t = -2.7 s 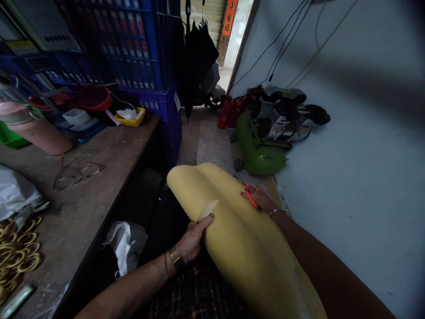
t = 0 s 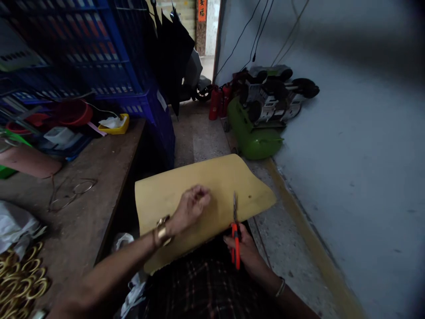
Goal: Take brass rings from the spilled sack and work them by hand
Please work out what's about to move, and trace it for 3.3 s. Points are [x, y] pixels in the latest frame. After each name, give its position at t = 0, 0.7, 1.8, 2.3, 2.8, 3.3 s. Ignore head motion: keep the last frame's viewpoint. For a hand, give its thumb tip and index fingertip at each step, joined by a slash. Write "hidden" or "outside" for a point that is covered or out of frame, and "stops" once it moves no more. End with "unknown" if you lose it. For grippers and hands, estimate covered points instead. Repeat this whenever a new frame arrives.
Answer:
yellow foam sheet: [203, 206] [197, 203] stops
red-handled scissors: [236, 233] [232, 234] [234, 251] [235, 263] [229, 251] [228, 250]
left hand: [210, 196]/[211, 196] [202, 223]/[209, 227] [201, 216]/[200, 219] stops

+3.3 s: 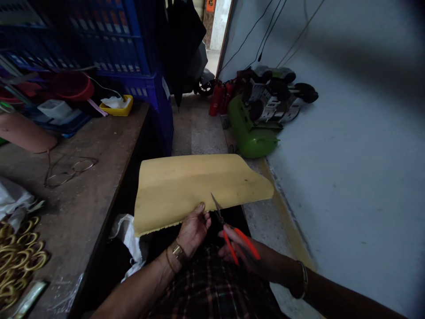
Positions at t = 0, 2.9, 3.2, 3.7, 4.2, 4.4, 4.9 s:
red-handled scissors: [229, 230] [212, 221] [211, 218] [210, 218] [211, 218] [210, 215] [209, 220]
right hand: [227, 224]/[218, 236] [202, 219]/[209, 234] [206, 209]/[203, 224] [199, 213]/[205, 233] [208, 209]/[203, 221] [205, 208]/[199, 219] [198, 217]/[206, 233]

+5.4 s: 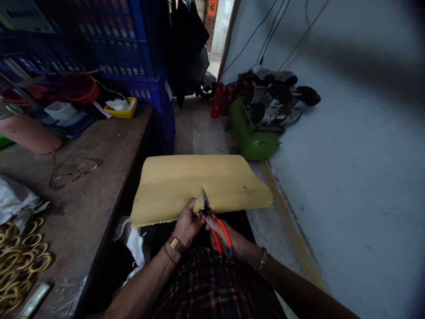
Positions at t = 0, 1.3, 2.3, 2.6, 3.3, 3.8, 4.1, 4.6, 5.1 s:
yellow foam sheet: [197, 185] [198, 186] [198, 185] [197, 186] [200, 194] [203, 201] [203, 194] [210, 185] [212, 182]
red-handled scissors: [215, 222] [210, 214] [211, 219] [210, 219] [217, 225] [233, 238] [232, 232] [235, 230] [236, 227]
right hand: [208, 216]/[206, 230] [206, 205]/[202, 220] [200, 215]/[203, 225] [206, 207]/[201, 220] [206, 221]/[217, 234] [222, 232]/[230, 245] [227, 222]/[225, 237] [236, 222]/[225, 235] [235, 220]/[231, 251]

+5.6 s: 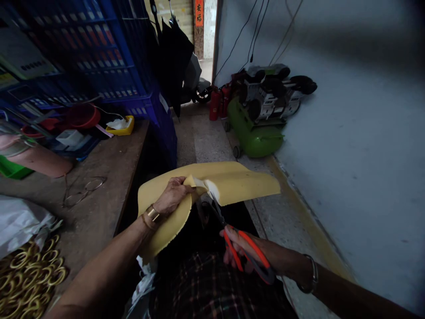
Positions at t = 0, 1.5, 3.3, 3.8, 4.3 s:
yellow foam sheet: [203, 184] [198, 194] [194, 196] [198, 201] [203, 206]
red-handled scissors: [232, 234] [220, 229] [212, 221] [219, 226] [227, 230]
left hand: [199, 190]/[200, 185] [195, 219]/[206, 208] [204, 227]/[211, 223] unknown
right hand: [228, 224]/[233, 262] [206, 224]/[211, 237] [210, 215]/[211, 231] unknown

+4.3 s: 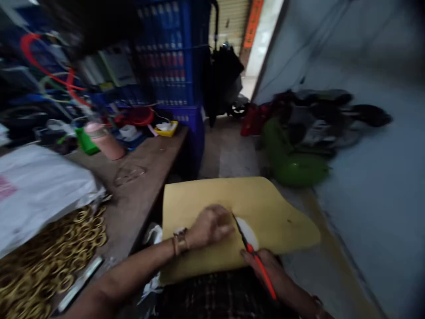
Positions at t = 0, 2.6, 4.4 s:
yellow foam sheet: [229, 222] [225, 230] [223, 228]
left hand: [233, 226]/[231, 219] [235, 190]/[229, 191] [226, 190]/[223, 195]
right hand: [244, 254]/[257, 271] [246, 257]/[255, 272] [241, 247]/[255, 262]

